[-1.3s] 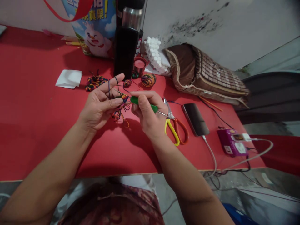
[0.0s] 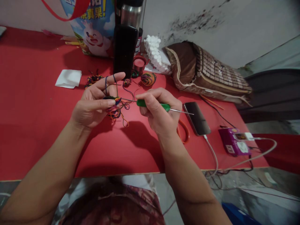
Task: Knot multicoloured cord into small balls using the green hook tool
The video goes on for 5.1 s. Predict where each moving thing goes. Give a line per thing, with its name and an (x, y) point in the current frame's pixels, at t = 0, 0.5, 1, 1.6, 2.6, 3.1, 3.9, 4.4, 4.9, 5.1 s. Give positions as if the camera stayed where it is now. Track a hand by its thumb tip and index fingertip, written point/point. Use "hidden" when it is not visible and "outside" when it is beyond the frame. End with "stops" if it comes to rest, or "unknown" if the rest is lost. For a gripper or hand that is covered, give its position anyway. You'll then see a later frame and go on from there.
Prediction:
green-handled hook tool: (153, 105) (147, 101) (144, 97) (143, 99) (143, 102) (143, 102) (145, 100) (153, 100) stops
multicoloured knotted cord: (116, 101) (119, 100) (126, 95) (124, 94) (123, 96) (124, 96) (126, 103) (126, 107) (123, 103) (123, 103)
left hand: (120, 102)/(125, 75) (125, 103)/(123, 73) (129, 98)/(120, 69) (128, 99)/(117, 69) (129, 97)/(117, 69) (132, 100)/(120, 69) (130, 107)/(130, 78) (130, 108)/(132, 79) (127, 104)/(127, 78) (126, 103)/(125, 78)
right hand: (146, 92)/(136, 99) (147, 88)/(136, 97) (146, 84)/(134, 89) (139, 89)/(132, 90) (138, 93)/(130, 94) (138, 93)/(128, 94) (143, 80)/(133, 98) (146, 86)/(141, 100) (146, 85)/(141, 97) (146, 85)/(141, 97)

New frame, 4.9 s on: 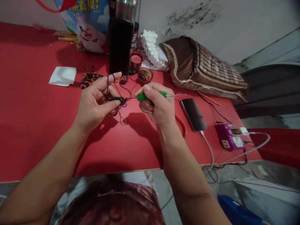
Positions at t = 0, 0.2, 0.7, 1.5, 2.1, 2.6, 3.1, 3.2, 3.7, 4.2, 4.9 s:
green-handled hook tool: (151, 96) (151, 96) (151, 97) (143, 101) (138, 97) (141, 98) (146, 97) (149, 96) (148, 101) (130, 111) (140, 108)
multicoloured knotted cord: (120, 101) (119, 100) (120, 100) (117, 98) (125, 99) (125, 102) (121, 103) (121, 103) (119, 101) (118, 99) (116, 96)
left hand: (123, 102)/(123, 74) (123, 101)/(121, 74) (122, 101)/(122, 76) (119, 98)/(115, 75) (127, 100)/(122, 75) (125, 104)/(124, 77) (122, 105)/(125, 76) (121, 105)/(125, 75) (123, 102)/(122, 74) (120, 98)/(117, 77) (117, 95)/(113, 62)
right hand: (142, 81)/(137, 94) (142, 81)/(138, 94) (142, 82)/(137, 94) (135, 87)/(130, 100) (135, 86)/(136, 95) (137, 76)/(136, 96) (143, 73)/(136, 96) (145, 71)/(136, 96) (142, 80)/(131, 101) (113, 109)/(113, 99) (133, 97)/(123, 103)

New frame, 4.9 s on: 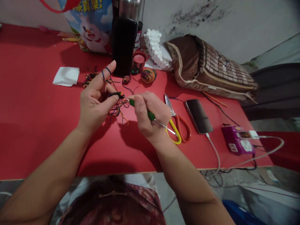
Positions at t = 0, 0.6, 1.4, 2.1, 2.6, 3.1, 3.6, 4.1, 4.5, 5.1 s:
green-handled hook tool: (142, 109) (152, 103) (143, 95) (137, 104) (141, 100) (147, 98) (153, 98) (154, 98) (148, 95) (141, 95)
multicoloured knotted cord: (118, 96) (119, 99) (124, 93) (122, 96) (122, 94) (119, 91) (118, 93) (117, 96) (121, 95) (121, 91)
left hand: (119, 96)/(116, 62) (124, 99)/(124, 70) (128, 97)/(120, 66) (129, 96)/(117, 65) (125, 95)/(116, 69) (121, 92)/(113, 65) (121, 94)/(113, 67) (119, 96)/(116, 69) (125, 97)/(117, 67) (125, 92)/(112, 64)
right hand: (136, 98)/(126, 103) (146, 84)/(134, 99) (145, 74)/(132, 88) (126, 99)/(121, 94) (136, 92)/(125, 87) (142, 88)/(134, 87) (147, 85)/(137, 88) (149, 85)/(139, 91) (146, 79)/(136, 88) (139, 80)/(130, 84)

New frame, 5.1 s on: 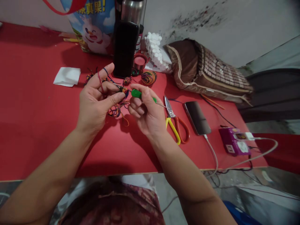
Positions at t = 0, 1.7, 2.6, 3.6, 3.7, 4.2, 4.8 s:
green-handled hook tool: (143, 96) hidden (154, 100) (154, 102) (152, 104) (137, 110) (133, 115)
multicoloured knotted cord: (123, 92) (125, 94) (128, 106) (123, 102) (123, 102) (121, 99) (118, 97)
left hand: (126, 93)/(115, 66) (128, 99)/(122, 76) (130, 107)/(133, 81) (127, 101)/(126, 78) (127, 101)/(126, 79) (128, 98)/(121, 81) (128, 96)/(120, 73)

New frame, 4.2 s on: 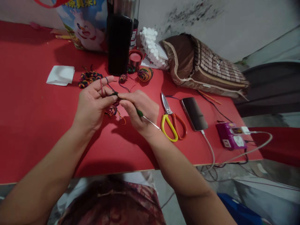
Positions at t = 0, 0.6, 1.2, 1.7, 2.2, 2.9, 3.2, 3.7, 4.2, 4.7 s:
green-handled hook tool: (133, 108) (129, 113) (142, 104) (148, 97) (141, 96) (140, 96) (140, 96) (141, 100) (140, 95) (140, 94)
multicoloured knotted cord: (115, 97) (113, 95) (115, 98) (118, 98) (125, 99) (123, 97) (122, 97) (121, 102) (122, 93) (123, 93)
left hand: (123, 95)/(115, 78) (123, 93)/(114, 70) (118, 97)/(121, 78) (127, 97)/(122, 79) (131, 104)/(128, 83) (125, 97)/(121, 79) (125, 98)/(119, 81) (124, 100)/(116, 76) (123, 96)/(115, 73) (124, 97)/(115, 70)
right hand: (122, 103)/(115, 99) (115, 107)/(112, 98) (131, 91)/(123, 102) (150, 74)/(130, 97) (148, 76)/(123, 94) (144, 70)/(127, 92) (144, 72)/(126, 93) (139, 77)/(124, 100) (149, 72)/(125, 90) (149, 72)/(128, 87)

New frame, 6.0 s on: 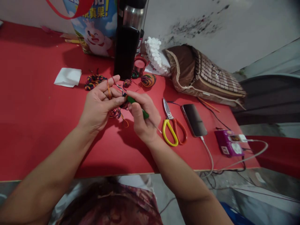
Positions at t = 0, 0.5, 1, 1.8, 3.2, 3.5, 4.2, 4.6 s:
green-handled hook tool: (138, 108) (144, 105) (149, 103) (153, 101) (137, 100) (140, 98) (143, 98) (142, 99)
left hand: (127, 97)/(121, 78) (125, 94)/(116, 74) (126, 94)/(117, 75) (128, 99)/(123, 78) (126, 97)/(116, 74) (123, 96)/(113, 73) stops

